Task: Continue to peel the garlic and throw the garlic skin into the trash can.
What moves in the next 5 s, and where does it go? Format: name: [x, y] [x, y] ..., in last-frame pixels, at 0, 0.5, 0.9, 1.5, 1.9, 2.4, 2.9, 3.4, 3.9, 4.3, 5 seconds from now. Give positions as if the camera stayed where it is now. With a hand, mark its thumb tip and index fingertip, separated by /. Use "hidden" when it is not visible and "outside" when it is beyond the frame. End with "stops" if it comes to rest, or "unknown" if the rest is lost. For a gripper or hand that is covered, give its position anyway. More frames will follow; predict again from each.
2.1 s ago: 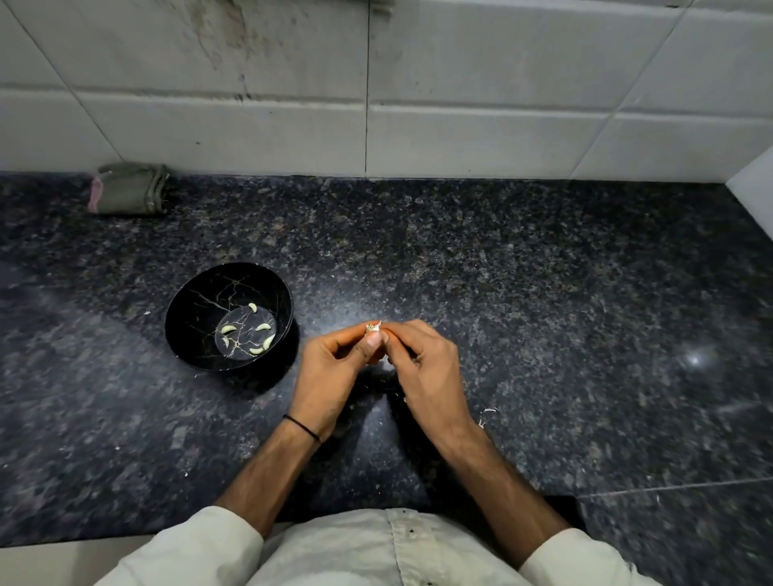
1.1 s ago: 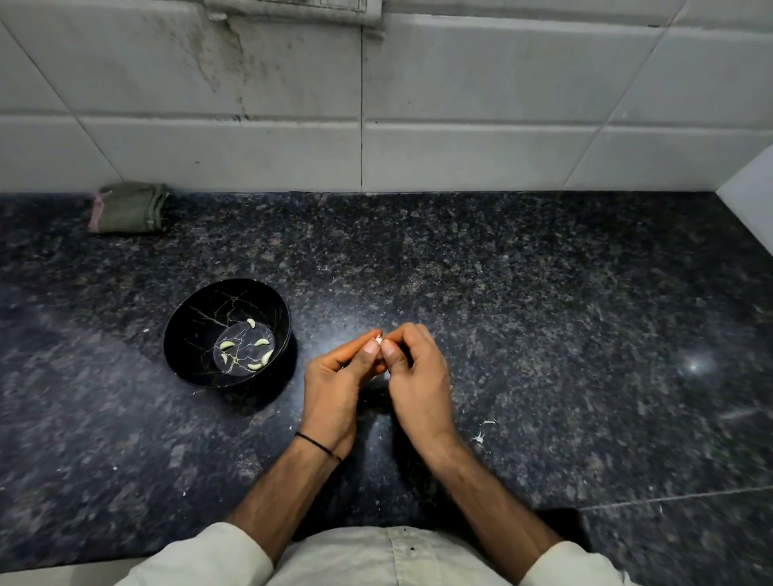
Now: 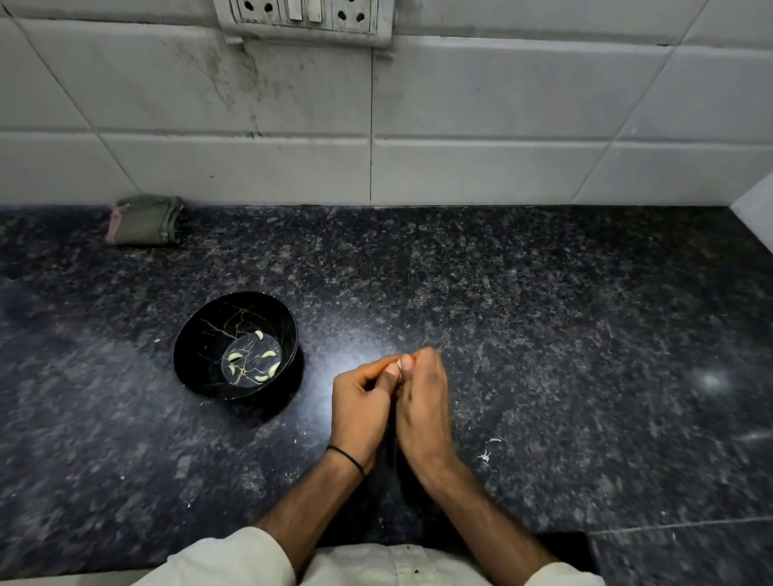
small garlic bulb: [400, 365] [404, 389] [396, 382] [385, 373] [383, 374] stops
garlic clove: hidden hidden [407, 380] [422, 377] [422, 381] [419, 379] [426, 384] [433, 382] [451, 399] [449, 403] [439, 399]
left hand: [397, 371]/[407, 356] [399, 376]/[409, 384] [396, 383]/[395, 399] [394, 378]/[393, 360] [401, 377]/[403, 364] [416, 386]/[419, 378] [423, 390]/[430, 389] [429, 383]/[433, 386] [441, 401]/[445, 405] [443, 407]/[441, 421] [434, 399]/[431, 409]
right hand: [405, 360]/[404, 373] [402, 372]/[409, 382] [410, 368]/[409, 390] [428, 375]/[411, 369] [423, 378]/[416, 372] [425, 376]/[422, 380] [437, 379]/[436, 390] [457, 383]/[451, 384] [447, 401]/[447, 399] [450, 405]/[446, 400] [442, 404]/[433, 395]

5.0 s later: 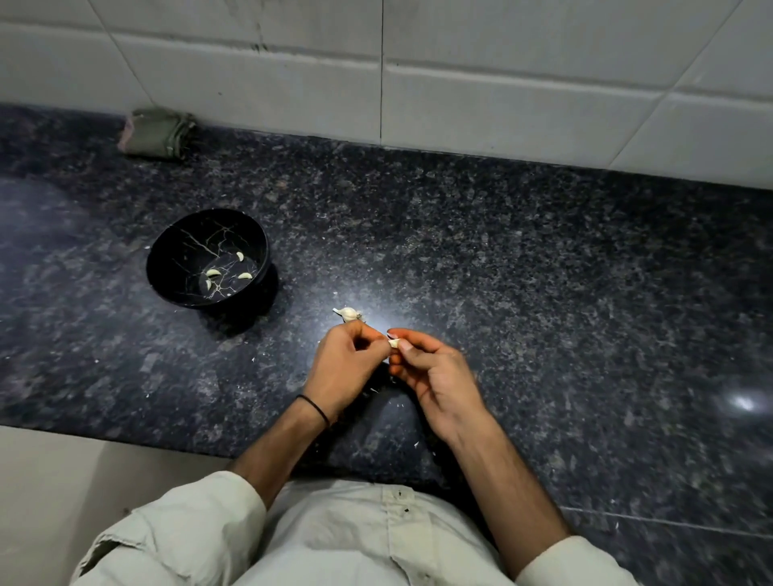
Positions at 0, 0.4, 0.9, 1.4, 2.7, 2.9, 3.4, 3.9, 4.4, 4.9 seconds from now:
garlic clove: [394, 342] [397, 339] [398, 340] [409, 340] [417, 345] [414, 345] [400, 346] [399, 339] [418, 334] [417, 333]
left hand: [390, 341]/[384, 350] [391, 341]/[394, 348] [395, 339]/[398, 347] [389, 345]/[391, 353] [414, 345]/[418, 342] [408, 345]/[411, 346] [386, 344]/[386, 354] [388, 337]/[392, 348] [411, 354]/[411, 354] [412, 342]/[401, 339]
right hand: [397, 348]/[388, 335] [403, 338]/[399, 337] [406, 333]/[393, 343] [425, 333]/[408, 346] [424, 338]/[422, 341] [421, 337]/[418, 347] [410, 347]/[404, 343] [402, 341]/[402, 340] [425, 336]/[421, 331] [427, 336]/[421, 330]

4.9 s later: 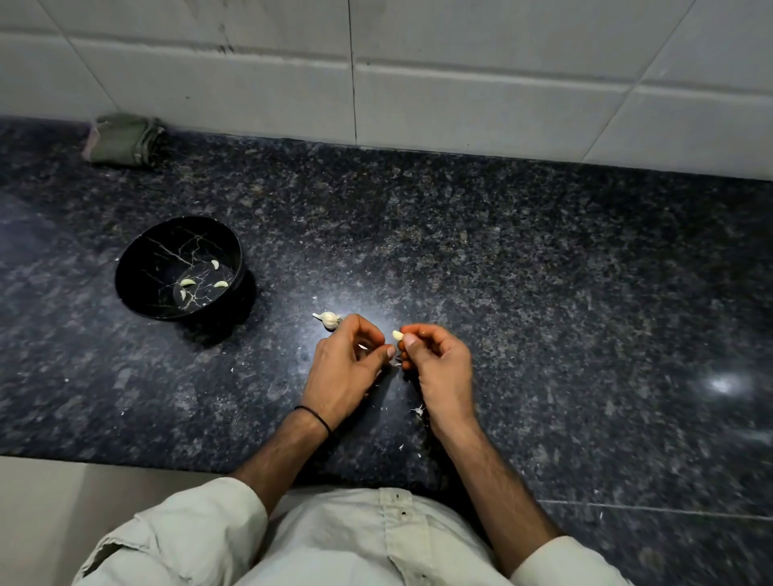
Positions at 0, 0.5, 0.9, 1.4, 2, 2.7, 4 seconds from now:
garlic clove: [397, 335] [347, 342] [310, 348] stops
garlic skin scraps: hidden [377, 353] hidden hidden hidden [462, 421] outside
left hand: [392, 344]/[381, 342] [330, 330]/[336, 328] [300, 348]/[308, 344] [315, 341]/[330, 332] [375, 377]/[390, 375] [419, 387]/[432, 392] outside
right hand: [407, 338]/[401, 332] [412, 338]/[396, 330] [368, 364]/[350, 347] [414, 432]/[407, 404] [422, 414]/[414, 401] [462, 423]/[472, 415] outside

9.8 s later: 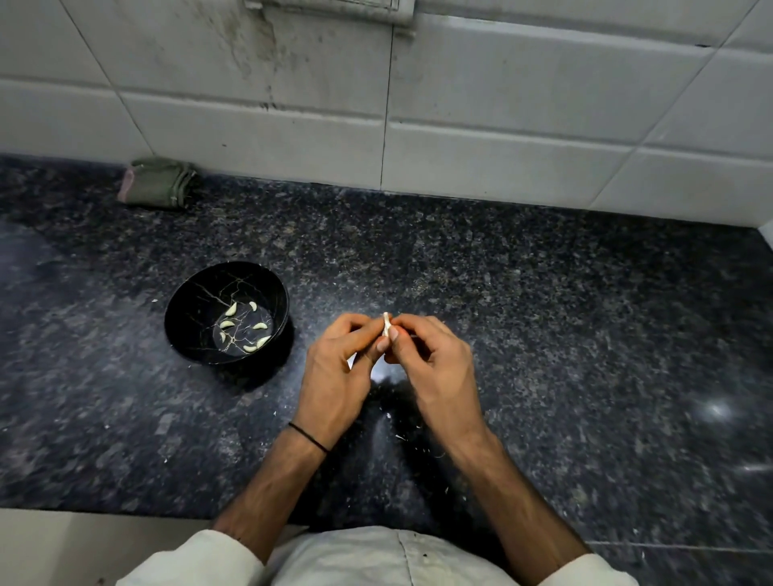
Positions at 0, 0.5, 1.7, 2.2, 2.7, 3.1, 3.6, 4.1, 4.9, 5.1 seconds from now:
small garlic bulb: [388, 327] [401, 332] hidden hidden hidden hidden hidden [424, 354] stops
left hand: [386, 337]/[392, 318] [396, 343]/[404, 321] [410, 359]/[415, 350] [414, 370]/[421, 360] [417, 371]/[426, 362] [413, 364]/[421, 356] [416, 361]/[426, 355] [425, 371]/[435, 369] [413, 362]/[423, 357] [416, 370]/[431, 364]
right hand: [396, 328]/[386, 321] [402, 335]/[395, 334] [433, 363]/[432, 358] [428, 363]/[430, 361] [428, 361]/[428, 360] [426, 357]/[427, 359] [435, 358]/[433, 357] [445, 368]/[436, 366] [443, 369]/[443, 358] [435, 371]/[426, 365]

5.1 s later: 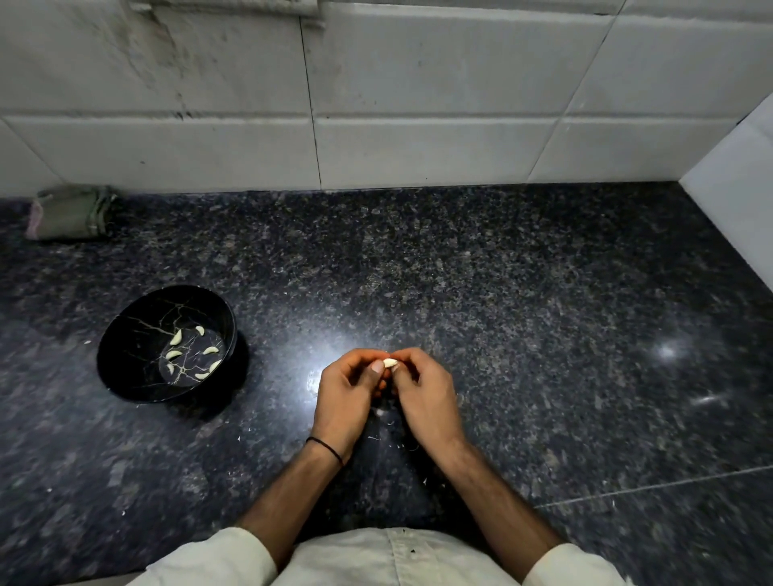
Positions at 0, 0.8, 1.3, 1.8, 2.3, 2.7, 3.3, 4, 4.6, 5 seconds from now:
garlic clove: [390, 362] [390, 371] [391, 363] [385, 359] [385, 369] [380, 368] [385, 368] [380, 367] [377, 371] [388, 367]
left hand: [378, 368]/[391, 360] [381, 369]/[392, 366] [381, 366]/[392, 361] [377, 362]/[389, 357] [377, 366]/[386, 362] [370, 360]/[379, 367] [371, 367]/[384, 365] [370, 361]/[374, 365] [367, 368]/[369, 379] [379, 367]/[384, 371]
right hand: [397, 366]/[387, 361] [401, 368]/[391, 379] [394, 365]/[399, 376] [404, 365]/[406, 387] [393, 365]/[388, 370] [393, 365]/[386, 367] [397, 362]/[391, 368] [384, 367]/[381, 369] [384, 365]/[382, 383] [393, 352]/[383, 375]

